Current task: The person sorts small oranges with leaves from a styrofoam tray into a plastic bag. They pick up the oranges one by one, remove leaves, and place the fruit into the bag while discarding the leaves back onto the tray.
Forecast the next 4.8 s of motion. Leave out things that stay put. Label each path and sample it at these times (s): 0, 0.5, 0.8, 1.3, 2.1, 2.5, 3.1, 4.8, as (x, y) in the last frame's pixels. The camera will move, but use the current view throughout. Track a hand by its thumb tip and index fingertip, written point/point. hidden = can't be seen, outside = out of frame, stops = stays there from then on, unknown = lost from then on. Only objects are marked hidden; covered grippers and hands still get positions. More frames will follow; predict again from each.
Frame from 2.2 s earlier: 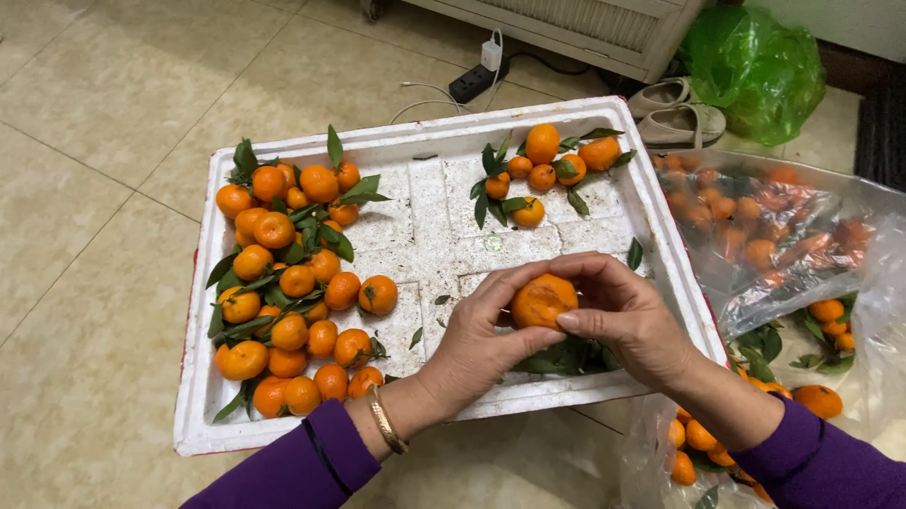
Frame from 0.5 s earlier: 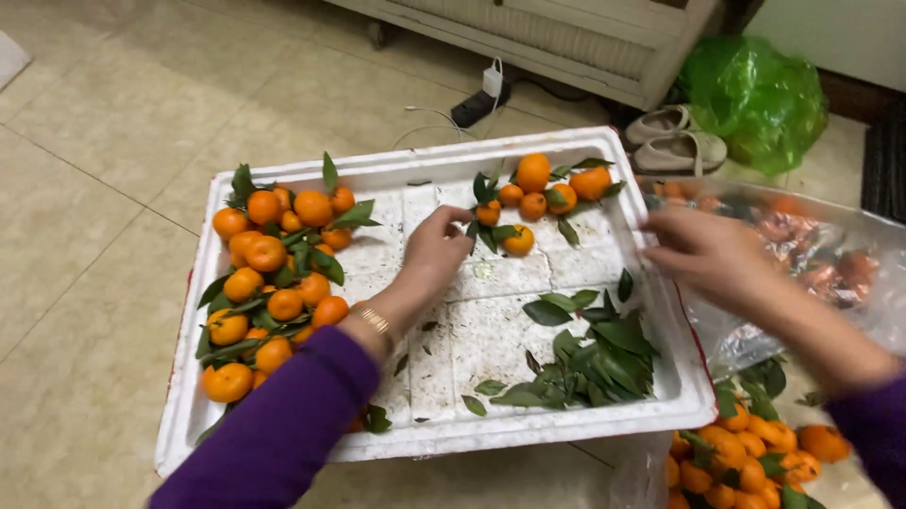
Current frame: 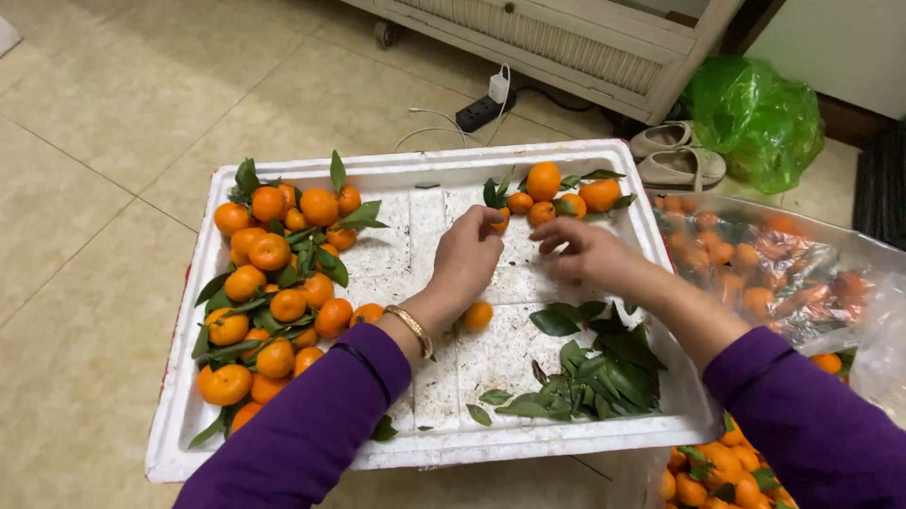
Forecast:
yellowish orange with one leaf: (477, 315) (494, 377) (474, 343) (466, 317) (450, 312) (446, 321) (450, 316) hidden
large round orange: (544, 180) (544, 180) (549, 173) (585, 260) (576, 296) (584, 297) (589, 276) (842, 455)
left hand: (491, 240)/(500, 221) (499, 386)/(490, 392) (467, 335)/(487, 332) (450, 301)/(478, 289) (446, 310)/(464, 290) (436, 290)/(474, 308) (434, 322)/(464, 292) (530, 496)/(527, 482)
right hand: (548, 274)/(532, 240) (576, 186)/(573, 161) (550, 196)/(544, 154) (607, 300)/(574, 218) (601, 254)/(550, 267) (606, 259)/(553, 271) (626, 271)/(562, 280) (827, 456)/(832, 431)

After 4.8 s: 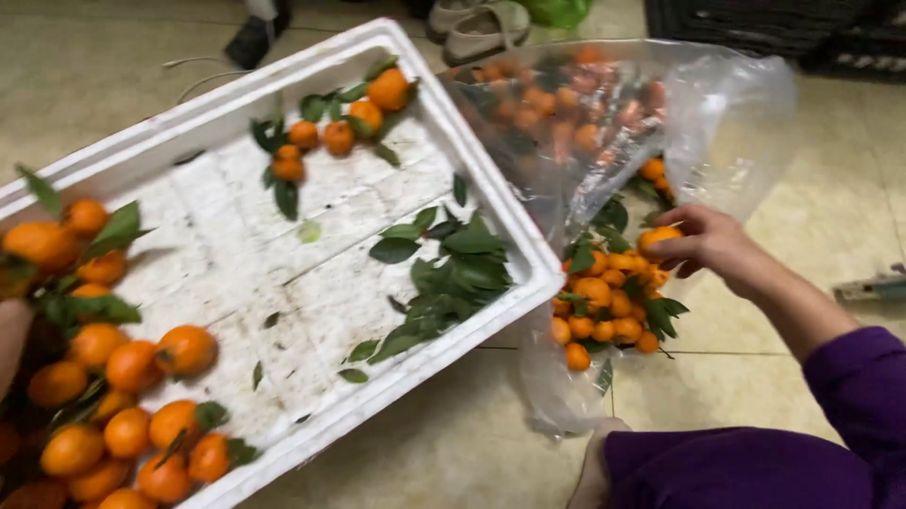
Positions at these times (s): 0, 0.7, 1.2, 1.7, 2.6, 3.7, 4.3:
medium orange: (364, 119) (364, 119) (362, 124) (352, 187) (360, 324) (369, 323) (369, 323)
large orange with leaf: (389, 89) (389, 89) (389, 89) (389, 89) (353, 139) (296, 265) (426, 290)
left hand: (459, 399)/(454, 388) (212, 286)/(185, 229) (256, 278)/(258, 239) (319, 265)/(303, 205) (348, 317)/(346, 257) (224, 263)/(283, 285) (247, 289)/(252, 286)
right hand: (649, 250)/(650, 227) (564, 298)/(561, 267) (378, 145)/(337, 106) (382, 200)/(340, 159) (368, 148)/(340, 129) (338, 282)/(290, 225) (459, 279)/(417, 273)

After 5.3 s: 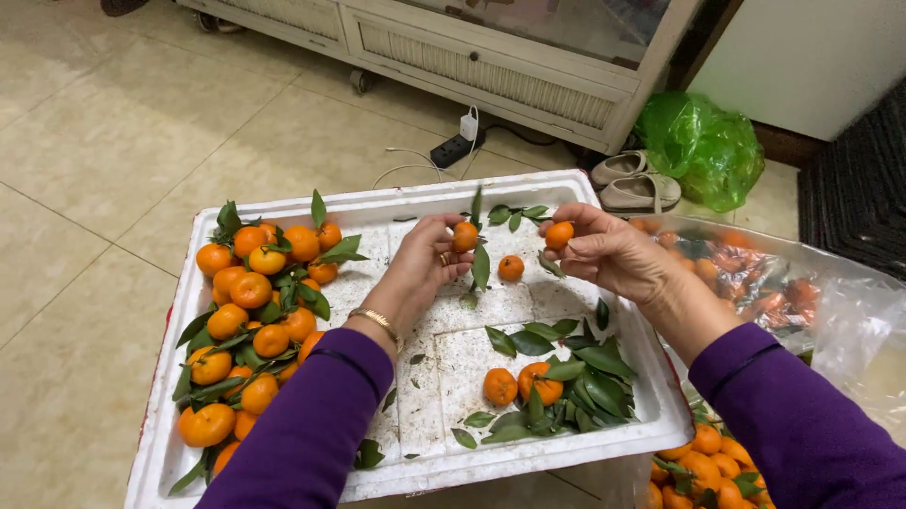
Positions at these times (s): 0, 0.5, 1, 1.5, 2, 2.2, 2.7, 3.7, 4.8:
small orange with dark spot: (511, 269) (511, 269) (511, 269) (509, 266) (568, 285) (574, 292) (562, 302) (422, 279) (382, 311)
small orange: (559, 235) (570, 255) (575, 270) (589, 289) (604, 312) (603, 319) (582, 336) (469, 309) (350, 313)
small orange with leafy sprig: (464, 236) (455, 253) (448, 263) (436, 259) (449, 273) (452, 279) (474, 296) hidden (365, 288)
left hand: (451, 235)/(459, 218) (449, 242)/(454, 234) (436, 246)/(454, 243) (422, 246)/(433, 238) (447, 260)/(452, 248) (447, 264)/(460, 257) (466, 285)/(480, 282) (400, 330)/(392, 327) (441, 369)/(448, 330)
right hand: (570, 248)/(557, 214) (590, 252)/(561, 232) (570, 237)/(562, 255) (515, 287)/(500, 254) (587, 307)/(557, 264) (585, 310)/(560, 272) (540, 315)/(531, 300) (411, 294)/(415, 269) (518, 244)/(508, 223)

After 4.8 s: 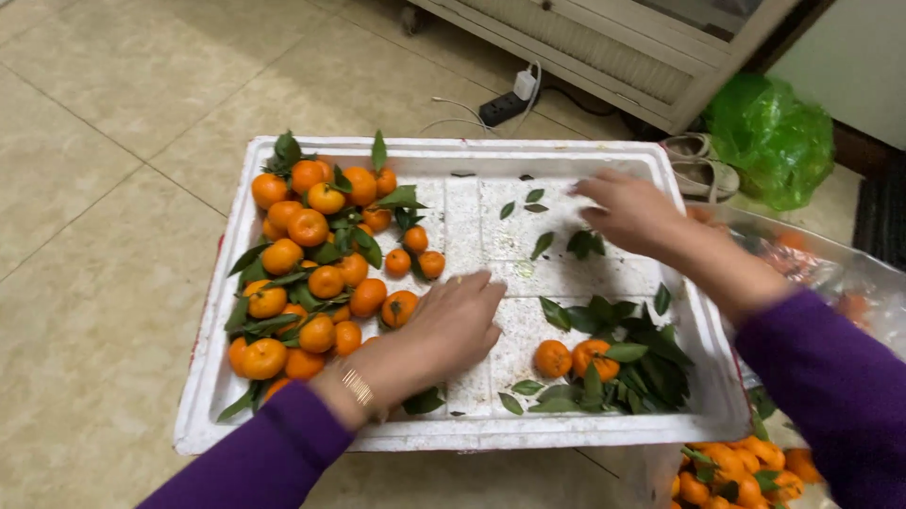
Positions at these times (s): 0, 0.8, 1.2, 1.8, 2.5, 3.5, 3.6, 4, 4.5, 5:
medium orange: (552, 359) (552, 359) (552, 359) (565, 354) (615, 350) hidden hidden hidden hidden hidden
large orange with leaf: (595, 361) (595, 361) (595, 361) (595, 361) (654, 337) hidden hidden hidden hidden hidden
pile of green leaves: (630, 361) (630, 361) (630, 361) (622, 360) (630, 361) (773, 436) (773, 436) hidden hidden hidden
small bunch of green leaves: hidden hidden hidden hidden hidden (632, 363) (632, 363) (632, 384) (624, 370) (591, 387)
left hand: (492, 330)/(501, 293) (601, 302)/(616, 280) (588, 261)/(566, 221) (588, 397)/(567, 315) (650, 374)/(632, 323) outside outside (617, 367)/(625, 321) (595, 386)/(592, 340) (495, 359)/(517, 328)
right hand: (580, 215)/(570, 192) (650, 289)/(606, 270) (614, 221)/(583, 199) (658, 399)/(630, 295) (628, 364)/(631, 304) (795, 461)/(789, 424) (827, 412)/(820, 402) (636, 339)/(621, 300) (639, 333)/(609, 302) (613, 358)/(571, 338)

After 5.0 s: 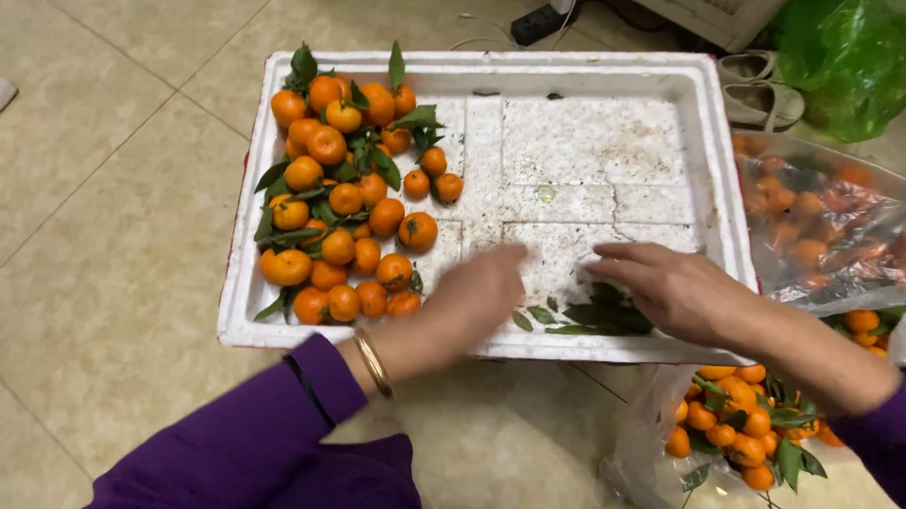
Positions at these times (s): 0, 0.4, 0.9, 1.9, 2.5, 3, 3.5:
small bunch of green leaves: (602, 312) (578, 316) (546, 320) (621, 306) (643, 312) (633, 311) (623, 308)
left hand: (502, 280)/(530, 252) (420, 181)/(443, 151) (452, 267)/(461, 271) (523, 306)/(533, 302) (526, 318)/(529, 318) (576, 308)/(591, 297) (606, 307)/(611, 304)
right hand: (629, 285)/(586, 265) (530, 326)/(505, 326) (512, 306)/(483, 303) (639, 273)/(586, 266) (706, 304)/(659, 283) (638, 327)/(646, 283) (612, 333)/(617, 298)

